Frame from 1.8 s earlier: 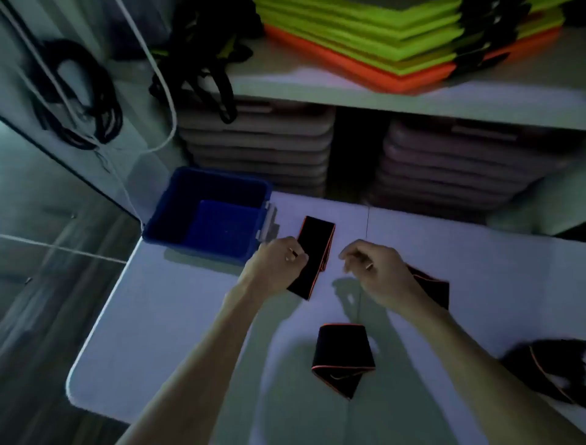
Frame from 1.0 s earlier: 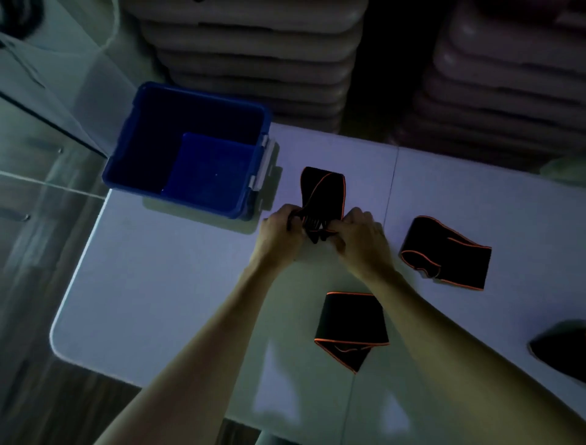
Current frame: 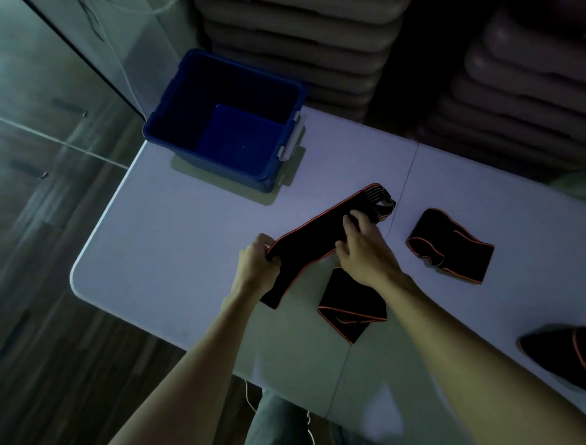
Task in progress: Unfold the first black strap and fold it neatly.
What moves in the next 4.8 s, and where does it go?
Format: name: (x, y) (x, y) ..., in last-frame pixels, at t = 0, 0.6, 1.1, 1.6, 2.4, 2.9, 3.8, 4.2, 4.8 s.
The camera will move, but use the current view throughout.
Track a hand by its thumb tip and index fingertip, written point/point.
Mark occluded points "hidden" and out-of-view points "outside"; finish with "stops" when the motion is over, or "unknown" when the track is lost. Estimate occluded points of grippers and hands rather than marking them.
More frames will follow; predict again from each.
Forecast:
black strap with orange trim: (350, 306) (350, 306) (350, 306) (348, 303) (369, 281) (385, 287) (366, 319) (338, 275) (318, 243)
left hand: (272, 258)/(275, 247) (277, 260)/(276, 245) (289, 270)/(286, 246) (305, 295)/(309, 265) (344, 286)/(332, 300) (382, 325)/(378, 276) (374, 281)/(411, 316) (321, 318)/(325, 321) (302, 255)/(294, 251)
right hand: (339, 240)/(348, 214) (345, 238)/(346, 221) (350, 246)/(346, 217) (338, 316)/(364, 261) (421, 321)/(421, 296) (434, 304)/(433, 291) (409, 274)/(412, 276) (381, 211)/(386, 217) (354, 188)/(352, 184)

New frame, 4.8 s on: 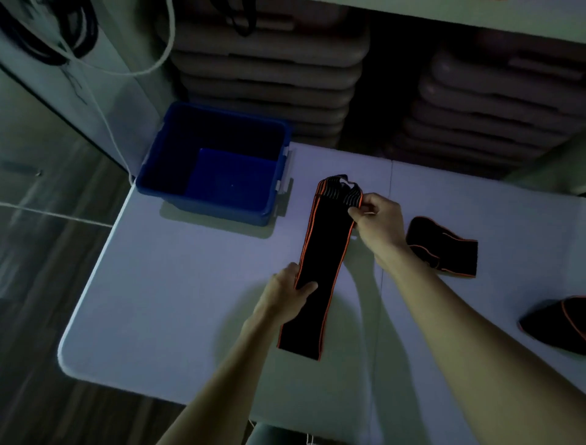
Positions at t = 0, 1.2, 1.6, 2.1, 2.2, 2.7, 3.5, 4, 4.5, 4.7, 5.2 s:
black strap with orange trim: (321, 266) (317, 271) (317, 269) (317, 268) (317, 269) (317, 264) (326, 266) (335, 274) (334, 272) stops
left hand: (312, 281)/(302, 278) (326, 183)/(322, 179) (329, 176)/(327, 180) (315, 217)/(306, 212) (312, 224)/(306, 218) (308, 233)/(302, 233) (316, 337)/(309, 328) (336, 378)/(328, 338) (329, 367)/(334, 337) (334, 367)/(337, 340) (338, 344)/(335, 334)
right hand: (351, 209)/(349, 205) (348, 194)/(346, 207) (348, 192)/(350, 193) (351, 233)/(349, 233) (347, 244)/(344, 242) (348, 252)/(344, 244) (353, 345)/(348, 326) (373, 370)/(368, 339) (370, 363)/(359, 333) (368, 357)/(360, 335) (358, 345)/(355, 340)

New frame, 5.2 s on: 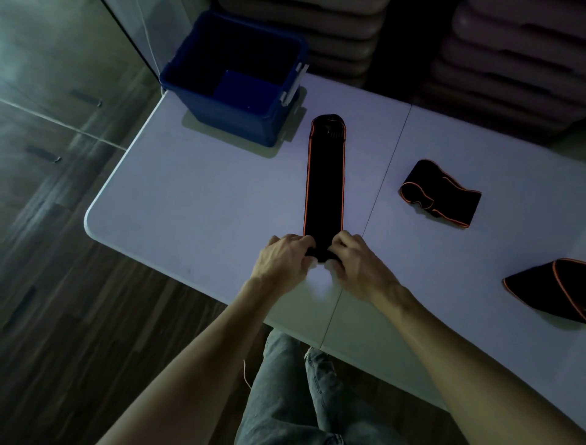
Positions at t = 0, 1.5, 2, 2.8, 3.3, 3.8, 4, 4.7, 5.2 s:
black strap with orange trim: (325, 191) (326, 177) (327, 175) (329, 159) (330, 153) (334, 147) (331, 147) (265, 200) (220, 178)
left hand: (311, 253)/(311, 246) (313, 219)/(311, 215) (304, 225)/(309, 206) (319, 181)/(311, 173) (322, 182)/(322, 160) (327, 144)/(312, 139) (329, 135)/(305, 155) (260, 191)/(255, 198) (196, 171)/(193, 169)
right hand: (330, 258)/(330, 257) (335, 224)/(330, 206) (330, 210)/(330, 200) (326, 184)/(332, 173) (340, 173)/(337, 161) (337, 171)/(343, 140) (331, 153)/(339, 139) (274, 192)/(278, 189) (227, 184)/(233, 179)

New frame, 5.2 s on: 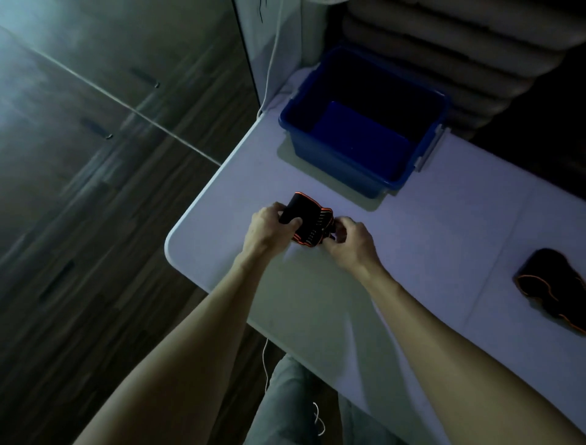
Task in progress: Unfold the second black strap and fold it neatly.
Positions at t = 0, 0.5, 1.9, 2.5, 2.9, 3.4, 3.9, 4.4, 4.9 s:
black strap with orange trim: (553, 286) (553, 286) outside (525, 303) (520, 342) (490, 332) (498, 326) (513, 316) (513, 316)
black strap with orange trim: outside outside outside outside outside outside outside outside (566, 363)
left hand: (296, 219)/(289, 212) (336, 215)/(329, 203) (561, 266)/(562, 270) (496, 304)/(501, 299) (499, 255)/(511, 243) (493, 296)/(506, 262) (488, 306)/(516, 273) outside outside
right hand: (327, 239)/(332, 232) (374, 246)/(377, 238) outside outside (542, 347)/(553, 367) (492, 361)/(510, 367) (501, 355)/(505, 324) outside outside

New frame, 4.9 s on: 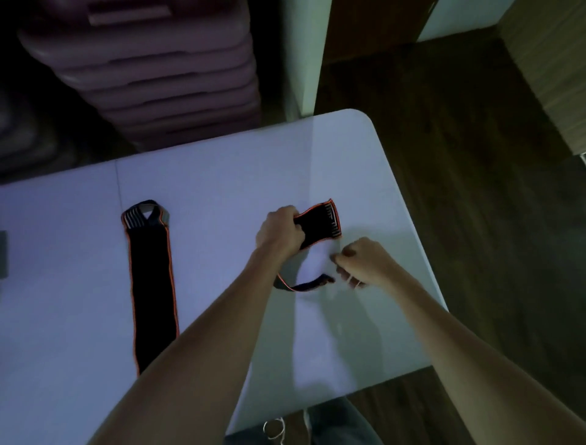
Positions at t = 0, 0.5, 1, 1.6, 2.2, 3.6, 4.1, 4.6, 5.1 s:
black strap with orange trim: (307, 237) (270, 217) (191, 251) (191, 297) (191, 294) (191, 297) (192, 287) (188, 280) (180, 281)
left hand: (296, 226)/(298, 219) (253, 241)/(254, 223) (172, 303)/(177, 300) (139, 352)/(125, 360) (121, 230)/(124, 242) (127, 215)/(115, 217) (124, 282)/(126, 279) (138, 351)/(140, 349) (148, 387)/(150, 372)
right hand: (336, 255)/(341, 268) (276, 216)/(278, 213) (153, 215)/(154, 211) (144, 269)/(139, 272) (154, 254)/(144, 249) (144, 213)/(158, 205) (176, 259)/(173, 255) (182, 341)/(183, 334) (196, 369)/(191, 364)

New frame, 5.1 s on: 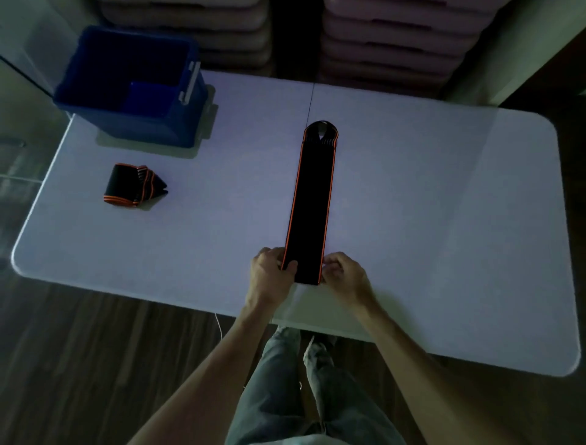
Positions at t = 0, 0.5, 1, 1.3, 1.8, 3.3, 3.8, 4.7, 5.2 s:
black strap with orange trim: (311, 205) (314, 205) (315, 197) (316, 192) (315, 191) (314, 173) (316, 162) (325, 148) (327, 139)
left hand: (292, 261)/(291, 253) (292, 283)/(299, 260) (298, 256)/(305, 250) (296, 244)/(295, 238) (304, 238)/(302, 229) (305, 212)/(302, 204) (309, 186)/(299, 192) (317, 148)/(298, 149) (325, 133)/(316, 157)
right hand: (329, 268)/(323, 264) (316, 288)/(313, 265) (320, 260)/(312, 252) (321, 246)/(321, 234) (311, 262)/(312, 244) (311, 230)/(320, 209) (318, 193)/(324, 191) (322, 181)/(331, 157) (322, 155)/(335, 152)

